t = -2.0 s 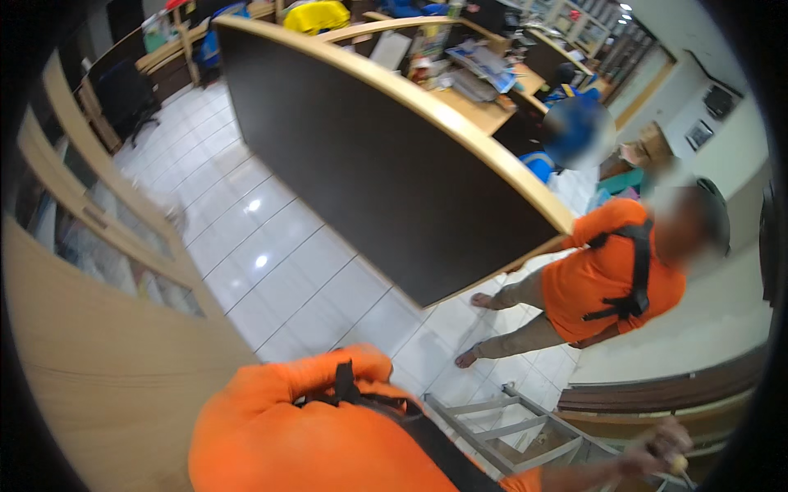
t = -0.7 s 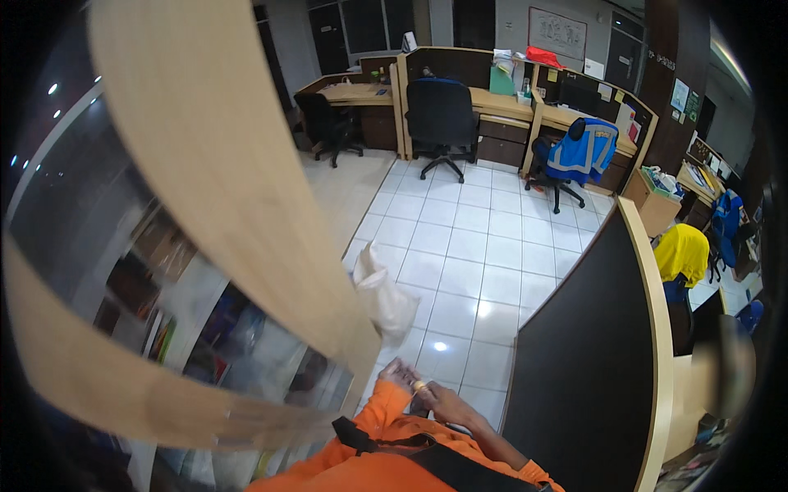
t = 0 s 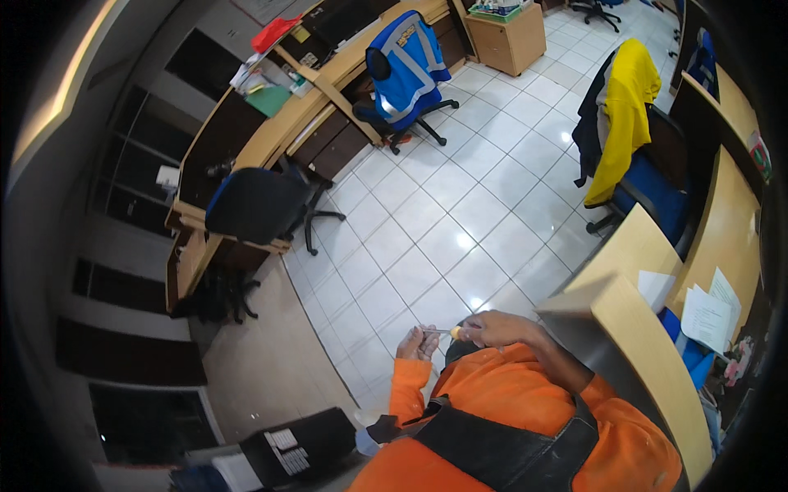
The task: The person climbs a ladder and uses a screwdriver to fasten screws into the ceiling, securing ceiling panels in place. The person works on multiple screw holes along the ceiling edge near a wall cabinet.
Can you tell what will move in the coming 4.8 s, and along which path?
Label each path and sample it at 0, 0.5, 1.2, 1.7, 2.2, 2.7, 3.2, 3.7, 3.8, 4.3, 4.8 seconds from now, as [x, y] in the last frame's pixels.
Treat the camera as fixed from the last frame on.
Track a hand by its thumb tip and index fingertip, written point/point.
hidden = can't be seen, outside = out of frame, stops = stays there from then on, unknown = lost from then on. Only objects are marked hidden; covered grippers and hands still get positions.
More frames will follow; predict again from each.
red and yellow screwdriver: [458, 333] [486, 148] [513, 19] outside outside outside outside outside outside hidden hidden
left hand: [416, 331]/[425, 328] [460, 129]/[467, 133] [493, 15]/[498, 17] outside outside outside outside outside outside unknown
right hand: [462, 335]/[472, 341] [487, 143]/[488, 158] [512, 13]/[515, 21] outside outside outside outside outside outside unknown

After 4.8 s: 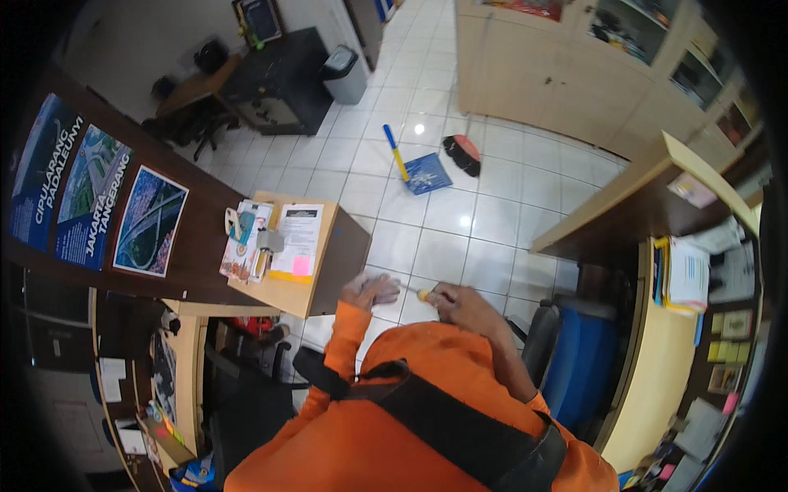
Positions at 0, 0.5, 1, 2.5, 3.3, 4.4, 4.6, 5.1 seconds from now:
red and yellow screwdriver: [425, 295] [365, 149] [313, 95] outside outside outside outside outside
left hand: [383, 278]/[387, 277] [332, 150]/[336, 150] [287, 106]/[294, 110] outside outside outside outside outside
right hand: [432, 296]/[438, 305] [364, 146]/[372, 143] [310, 86]/[317, 88] outside outside outside outside outside

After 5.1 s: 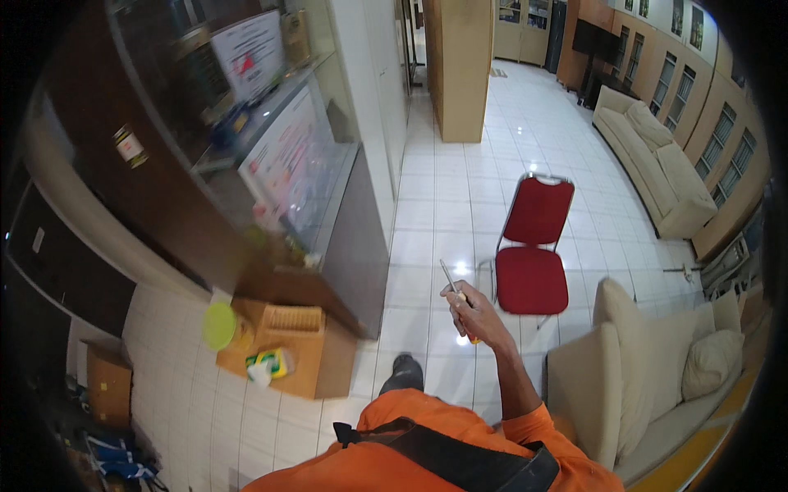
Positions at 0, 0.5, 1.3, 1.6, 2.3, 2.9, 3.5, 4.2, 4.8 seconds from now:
red and yellow screwdriver: [461, 299] [514, 143] [513, 94] [536, 86] [630, 103] [695, 151] [736, 218] hidden hidden
left hand: [361, 420]/[362, 423] [405, 237]/[406, 239] [469, 158]/[469, 161] [553, 124]/[554, 126] [623, 107]/[625, 108] [696, 173]/[696, 174] [691, 233]/[687, 237] [728, 264]/[724, 265] [755, 255]/[753, 257]
right hand: [453, 294]/[448, 299] [511, 129]/[505, 137] [506, 89]/[505, 96] [531, 81]/[531, 88] [627, 96]/[626, 100] [693, 144]/[691, 149] [735, 213]/[734, 215] [756, 258]/[755, 259] [757, 245]/[756, 245]

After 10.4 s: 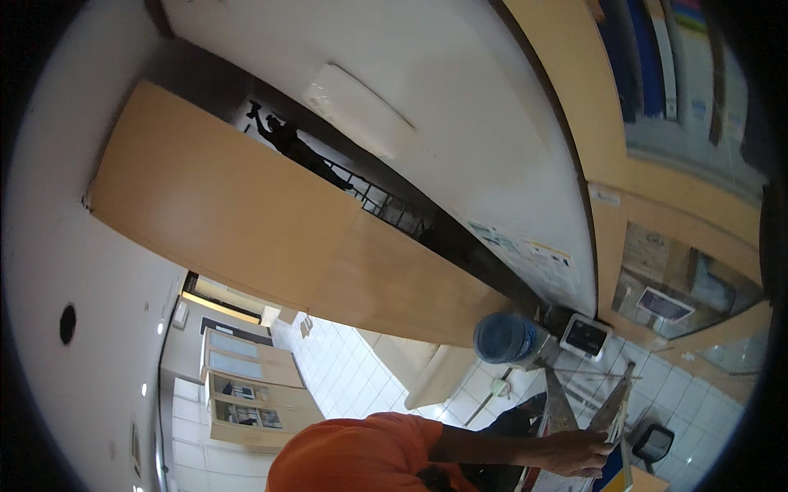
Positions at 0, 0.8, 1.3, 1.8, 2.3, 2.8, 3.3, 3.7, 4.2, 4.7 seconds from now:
left hand: [593, 477]/[594, 464] [649, 400]/[658, 386] [685, 418]/[700, 400] unknown
right hand: outside [610, 486]/[622, 487] unknown

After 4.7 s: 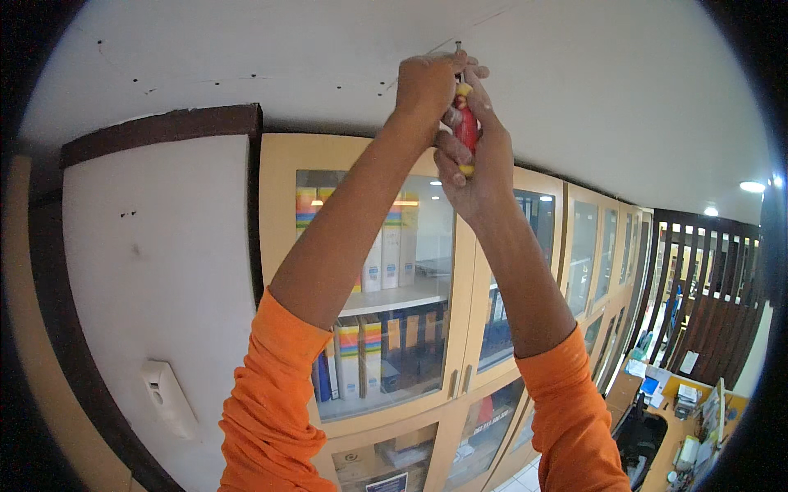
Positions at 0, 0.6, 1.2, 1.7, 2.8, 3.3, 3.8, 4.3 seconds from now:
red and yellow screwdriver: [464, 108] [472, 98] [510, 126] [616, 105] [646, 59] [648, 58] [642, 49] [642, 49]
left hand: [465, 52]/[478, 66] [459, 46]/[476, 59] [452, 67]/[455, 66] [453, 52]/[448, 60] outside outside/[641, 4] outside/[636, 4] outside
right hand: [476, 95]/[453, 80] [465, 98]/[470, 79] [507, 128]/[508, 109] [616, 115]/[611, 87] [645, 78]/[643, 30] [657, 44]/[637, 54] [646, 62]/[634, 84] [658, 62]/[637, 79]

